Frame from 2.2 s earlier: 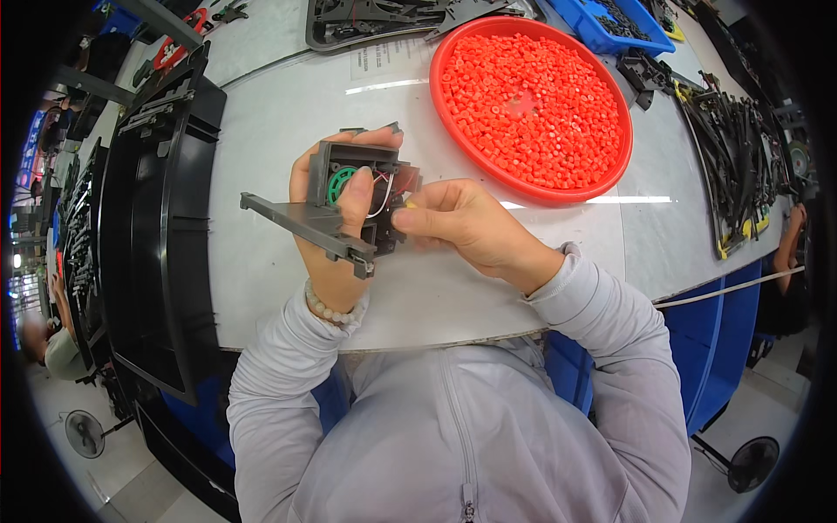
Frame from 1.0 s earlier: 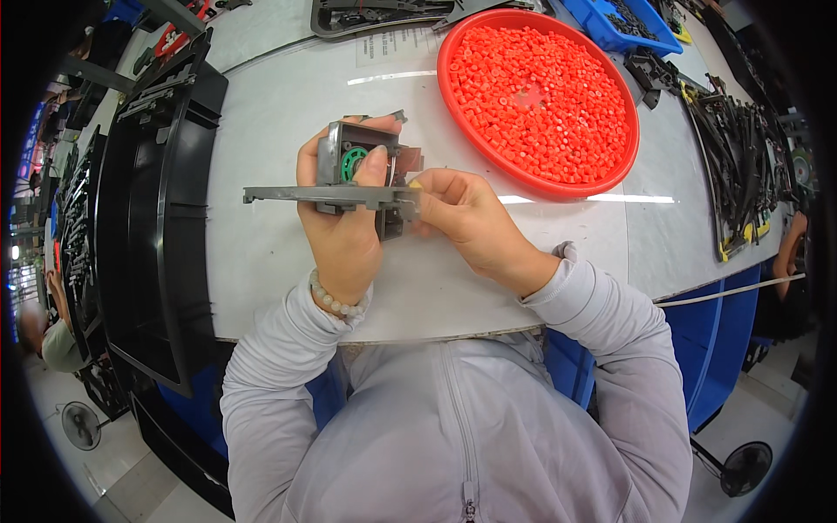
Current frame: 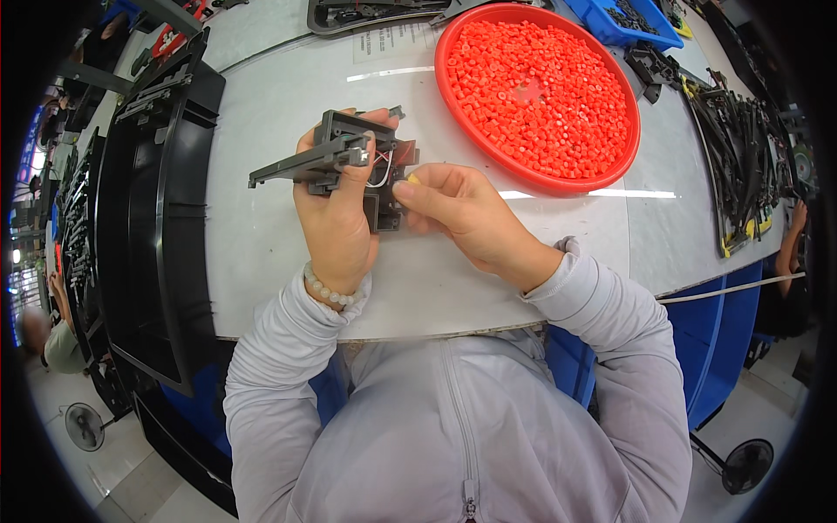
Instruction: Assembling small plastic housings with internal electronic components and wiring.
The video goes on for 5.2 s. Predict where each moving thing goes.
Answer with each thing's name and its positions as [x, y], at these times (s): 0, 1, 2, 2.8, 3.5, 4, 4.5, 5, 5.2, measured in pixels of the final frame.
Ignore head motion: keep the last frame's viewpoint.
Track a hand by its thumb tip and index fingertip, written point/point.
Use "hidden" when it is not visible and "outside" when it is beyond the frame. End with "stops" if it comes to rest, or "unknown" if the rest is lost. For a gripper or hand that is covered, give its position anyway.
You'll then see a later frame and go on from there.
left hand: [367, 139]/[351, 111] [370, 149]/[349, 119] [333, 136]/[340, 111] [331, 136]/[334, 111] [343, 144]/[342, 116] [340, 146]/[344, 114] [346, 148]/[344, 123] [355, 136]/[359, 118] [363, 140]/[366, 122]
right hand: [399, 189]/[396, 202] [393, 203]/[392, 208] [395, 198]/[376, 176] [393, 209]/[390, 204] [395, 203]/[392, 217] [397, 199]/[394, 217] [395, 197]/[390, 211] [396, 190]/[401, 215] [398, 195]/[400, 215]

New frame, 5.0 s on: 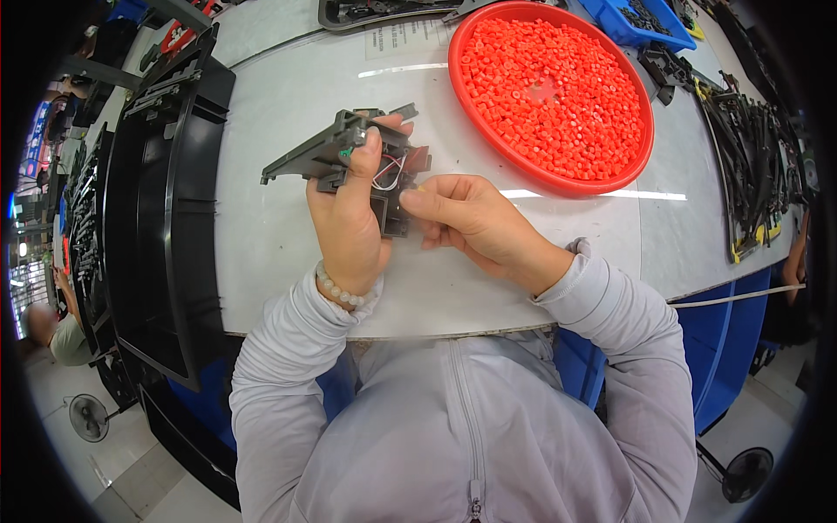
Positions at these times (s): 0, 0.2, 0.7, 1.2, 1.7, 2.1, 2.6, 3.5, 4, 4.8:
gray housing with bracket arm, green speaker and wires: [370, 173] [374, 173] [371, 176] [368, 170] [372, 166] [359, 161] [373, 167] [346, 159] [348, 156] [361, 160]
left hand: [367, 133]/[372, 115] [376, 138]/[379, 119] [367, 142]/[374, 126] [357, 131]/[371, 112] [359, 133]/[367, 109] [340, 129]/[351, 106] [370, 135]/[371, 109] [326, 125]/[355, 111] [327, 120]/[349, 102] [340, 121]/[372, 105]
right hand: [408, 189]/[414, 214] [410, 193]/[412, 214] [403, 200]/[403, 213] [404, 195]/[402, 194] [405, 194]/[392, 185] [451, 186]/[412, 144] [452, 180]/[408, 155] unknown

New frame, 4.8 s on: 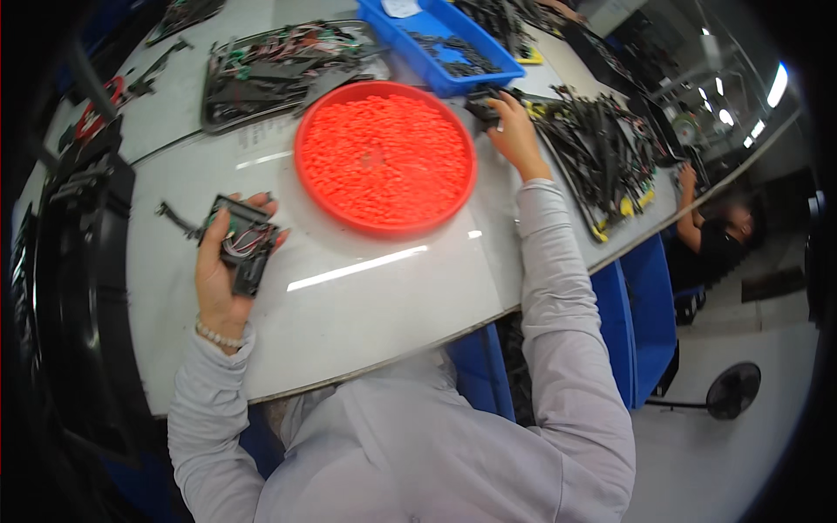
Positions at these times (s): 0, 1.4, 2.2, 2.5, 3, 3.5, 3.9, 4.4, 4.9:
gray plastic housing cover: [487, 107] [331, 254] [255, 242] [250, 245] [235, 235] stops
left hand: [219, 210]/[242, 195] [157, 240]/[236, 181] [165, 261]/[249, 186] [173, 264]/[246, 187] [159, 237]/[248, 194] [157, 234]/[239, 205] [159, 231]/[239, 209] [167, 225]/[246, 213] [164, 225]/[244, 211]
right hand: [496, 126]/[490, 104] [330, 275]/[307, 204] [255, 260]/[235, 187] [249, 261]/[225, 193] [263, 304]/[261, 190] [259, 296]/[266, 197] [255, 302]/[266, 204] stops

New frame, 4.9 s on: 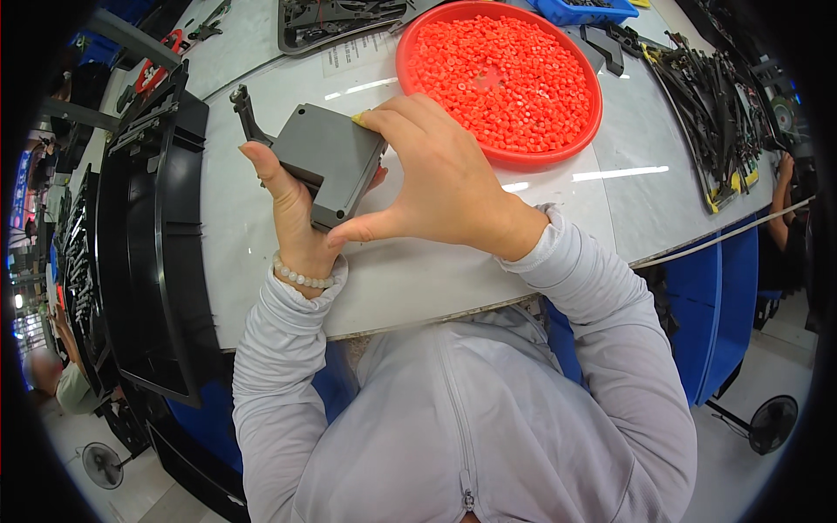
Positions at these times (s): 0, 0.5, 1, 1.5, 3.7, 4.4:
gray housing with bracket arm, green speaker and wires: [314, 167] [313, 166] [315, 168] [327, 173] [111, 181] [160, 151]
gray plastic housing cover: [330, 158] [327, 156] [324, 158] [328, 161] [102, 188] [160, 155]
left hand: [234, 151]/[335, 131] [247, 140]/[335, 126] [275, 141]/[316, 113] [288, 141]/[318, 110] [107, 184]/[97, 180] [147, 164]/[135, 152]
right hand: [343, 239]/[367, 123] [343, 238]/[364, 126] [342, 191]/[365, 117] [360, 138]/[345, 161] [395, 132]/[382, 101] [384, 169]/[370, 139]

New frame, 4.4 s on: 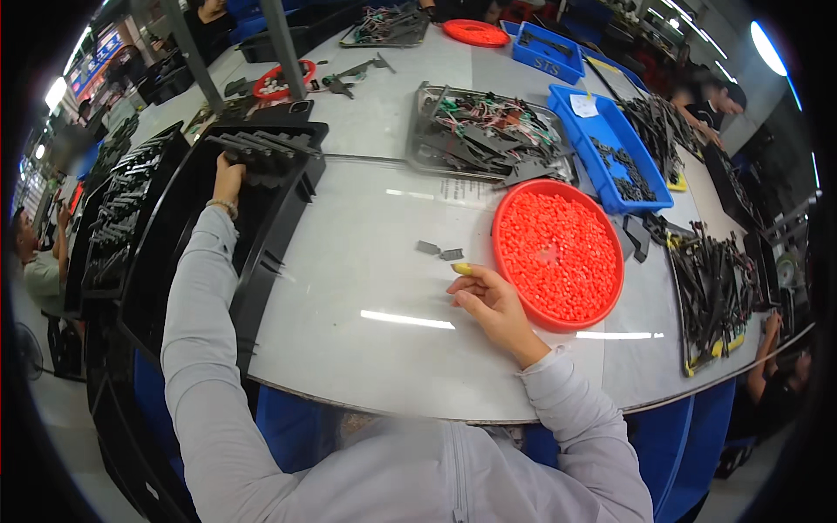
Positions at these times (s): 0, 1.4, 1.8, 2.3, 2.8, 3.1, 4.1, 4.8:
gray housing with bracket arm, green speaker and wires: [251, 160] [264, 179] stops
flat gray triangular bracket: [526, 171] [558, 94] [537, 76] hidden hidden hidden hidden hidden
left hand: [242, 166]/[235, 146] [243, 430]/[252, 424] [235, 447]/[216, 441] [251, 428]/[228, 406] [256, 423]/[244, 404] [256, 426]/[244, 417] [240, 391]/[241, 400] [234, 398]/[234, 396]
right hand: [459, 298]/[456, 270] [565, 99]/[566, 92] [545, 77]/[549, 71] [417, 366]/[384, 353] [406, 399]/[401, 364] [408, 399]/[404, 363] [406, 400]/[406, 363] [400, 403]/[393, 367]

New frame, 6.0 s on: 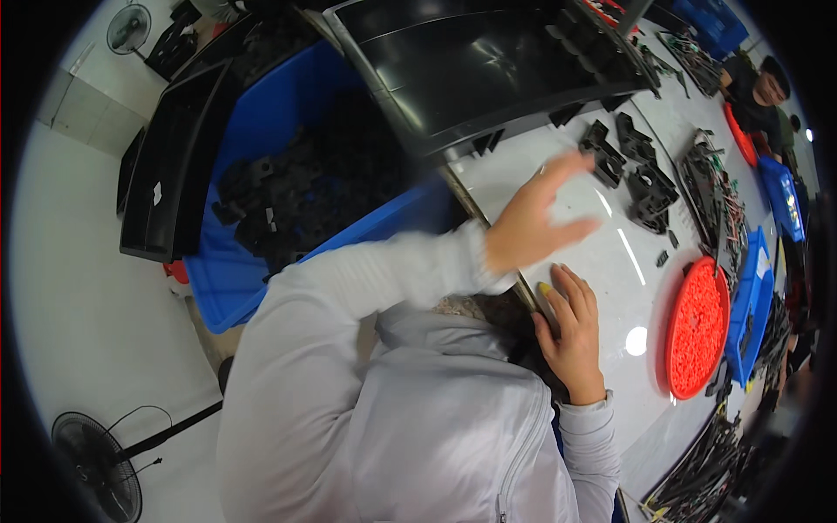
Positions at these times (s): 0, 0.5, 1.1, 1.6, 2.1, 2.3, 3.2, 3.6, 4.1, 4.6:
bunch of dark gray housing shells: hidden hidden [337, 171] [336, 167] [338, 178] [330, 182] [366, 165] [378, 160] [365, 157] [274, 146]
left hand: [588, 228]/[583, 163] [319, 179]/[315, 187] [352, 172]/[346, 180] [337, 166]/[346, 178] [343, 175]/[340, 175] [331, 178]/[331, 178] [374, 165]/[377, 166] [393, 169]/[392, 164] [380, 167]/[379, 163] [263, 181]/[276, 143]
right hand: [543, 315]/[546, 288] [540, 325]/[544, 292] [547, 341]/[560, 308] [549, 347]/[563, 310] [548, 348]/[563, 312] [547, 348]/[563, 310] [549, 346]/[564, 309] [547, 343]/[561, 307] [542, 335]/[553, 299] [530, 319]/[538, 279]

